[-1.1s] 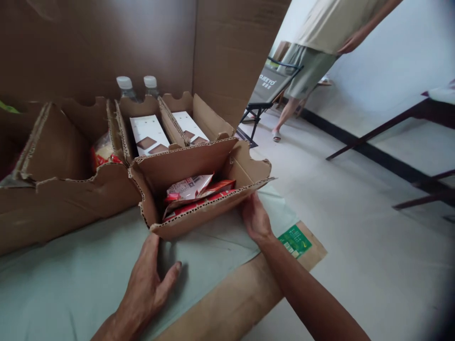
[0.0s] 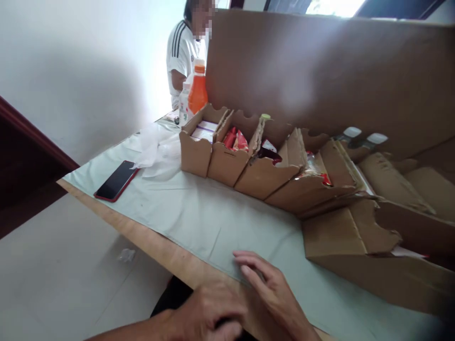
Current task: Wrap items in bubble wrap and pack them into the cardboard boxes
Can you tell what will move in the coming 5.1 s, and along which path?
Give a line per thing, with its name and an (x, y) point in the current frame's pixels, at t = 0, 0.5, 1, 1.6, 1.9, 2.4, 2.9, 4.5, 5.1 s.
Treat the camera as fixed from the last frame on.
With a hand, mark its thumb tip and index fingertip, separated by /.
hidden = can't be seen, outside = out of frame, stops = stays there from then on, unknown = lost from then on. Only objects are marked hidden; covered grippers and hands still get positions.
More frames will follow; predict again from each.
bubble wrap sheet: (164, 165) (164, 165) (160, 183) (189, 234) (209, 263) (214, 280) (217, 271) (225, 240) (232, 243)
left hand: (242, 325)/(252, 326) (174, 228)/(181, 221) (168, 230)/(175, 222) (148, 275)/(150, 258) (182, 283)/(197, 280) (196, 290)/(202, 294) (203, 263)/(195, 255) (222, 272)/(205, 230) (235, 276)/(244, 254)
right hand: (242, 264)/(233, 263) (169, 175)/(171, 182) (166, 180)/(167, 188) (219, 263)/(210, 265) (239, 326)/(227, 321) outside (268, 322)/(266, 325) (271, 232)/(266, 214) (241, 256)/(243, 232)

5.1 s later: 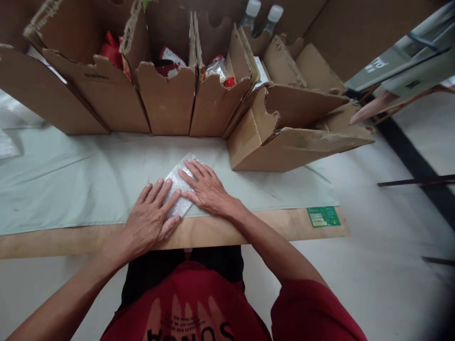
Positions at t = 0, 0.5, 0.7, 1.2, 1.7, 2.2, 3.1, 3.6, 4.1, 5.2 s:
cardboard box with red snack packets: (291, 131) (291, 131) (291, 131) (291, 131) (291, 131) (291, 131) (291, 131) (291, 131) (291, 131) (301, 137)
bubble wrap sheet: (178, 187) (173, 193) (183, 194) (182, 191) (181, 188) (180, 185) (179, 178) (174, 206) (193, 215) (308, 133)
left hand: (177, 212)/(181, 191) (154, 216)/(149, 195) (165, 228)/(158, 205) (173, 242)/(178, 215) (173, 218)/(174, 214) (174, 206)/(173, 191) (164, 194)/(157, 180) (182, 221)/(179, 199) (194, 214)/(184, 202) (279, 152)/(301, 149)
right hand: (179, 194)/(176, 172) (195, 195)/(192, 180) (195, 178)/(190, 165) (197, 231)/(187, 229) (198, 227)/(194, 203) (202, 221)/(192, 212) (194, 194)/(186, 187) (194, 224)/(188, 213) (218, 234)/(213, 214) (333, 116)/(329, 117)

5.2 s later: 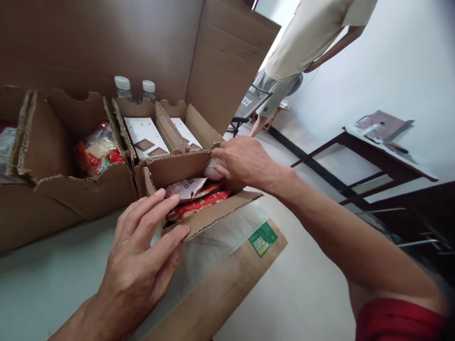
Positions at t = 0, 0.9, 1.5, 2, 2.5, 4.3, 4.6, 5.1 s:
cardboard box with red snack packets: (196, 197) (197, 196) (197, 204) (148, 268) (34, 336) (230, 144) (225, 143) (224, 142)
bubble wrap sheet: (215, 170) (205, 183) (205, 183) (205, 183) (205, 183) hidden hidden hidden
left hand: (173, 233)/(188, 228) (175, 244)/(170, 210) unknown
right hand: (218, 163)/(218, 162) (247, 172)/(233, 164) (222, 226)/(221, 206) (174, 316)/(184, 258) outside/(150, 304) (218, 162)/(249, 145) (212, 164)/(243, 144) (213, 170)/(239, 147)

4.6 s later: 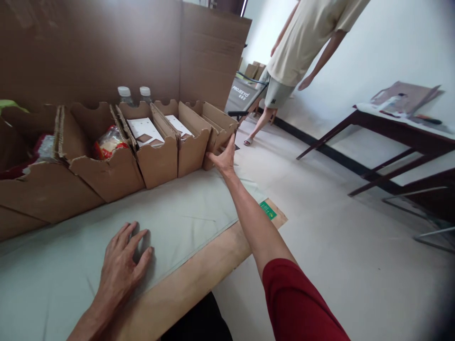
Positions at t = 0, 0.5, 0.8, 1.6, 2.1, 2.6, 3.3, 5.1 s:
cardboard box with red snack packets: (218, 133) (216, 132) (204, 135) stops
cardboard box with white carton: (183, 139) (183, 139) (183, 139) (253, 205) (176, 210) (85, 213) (120, 189) (96, 197)
left hand: (146, 246)/(146, 232) (146, 246)/(147, 234) (147, 245)/(146, 233) (160, 250)/(156, 225) (143, 265)/(127, 236) (76, 263)/(69, 253) (85, 273)/(69, 247) outside
right hand: (208, 153)/(234, 131) (209, 157)/(230, 134) (199, 147)/(199, 128) (305, 237)/(310, 220) (206, 237)/(209, 218) (148, 223)/(155, 202) (154, 222)/(161, 214) unknown

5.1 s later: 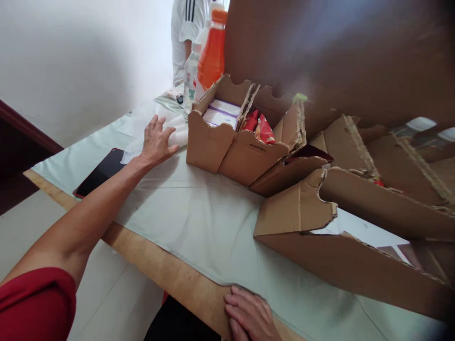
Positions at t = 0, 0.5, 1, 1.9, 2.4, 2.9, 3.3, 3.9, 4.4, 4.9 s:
cardboard box with white carton: (352, 232) (352, 232) (352, 232) (352, 232) (352, 232) (358, 239) (363, 237) stops
long bubble wrap strip: (171, 135) (171, 172) (260, 319) outside (284, 302) (284, 302) (278, 297) (281, 327) (202, 308) (208, 298)
left hand: (175, 147)/(175, 135) (154, 181)/(152, 185) (263, 292)/(244, 285) (248, 320)/(229, 302) (256, 255)/(245, 216) (285, 252)/(271, 228) (246, 264)/(241, 234) (233, 291)/(222, 255) (182, 333)/(165, 269) outside/(172, 334)

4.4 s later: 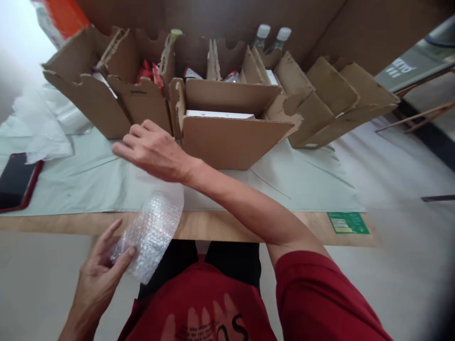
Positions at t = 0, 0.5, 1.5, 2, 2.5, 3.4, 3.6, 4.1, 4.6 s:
long bubble wrap strip: (153, 225) (163, 221) (164, 190) (164, 192) (164, 186) (161, 189) (165, 197) (164, 199) (184, 223)
left hand: (137, 242)/(119, 221) (138, 261)/(143, 253) (147, 244)/(151, 225) (151, 231)/(158, 224) (153, 210)/(156, 201) (149, 210)/(152, 197) (148, 207)/(150, 193) (147, 219)/(147, 207) (181, 223)/(177, 215)
right hand: (123, 144)/(125, 149) (188, 201)/(177, 196) (174, 209)/(171, 188) (172, 214)/(171, 190) (174, 215)/(171, 205) (172, 206)/(165, 199) (174, 210)/(168, 200) (174, 202)/(164, 194) (196, 233)/(192, 215)

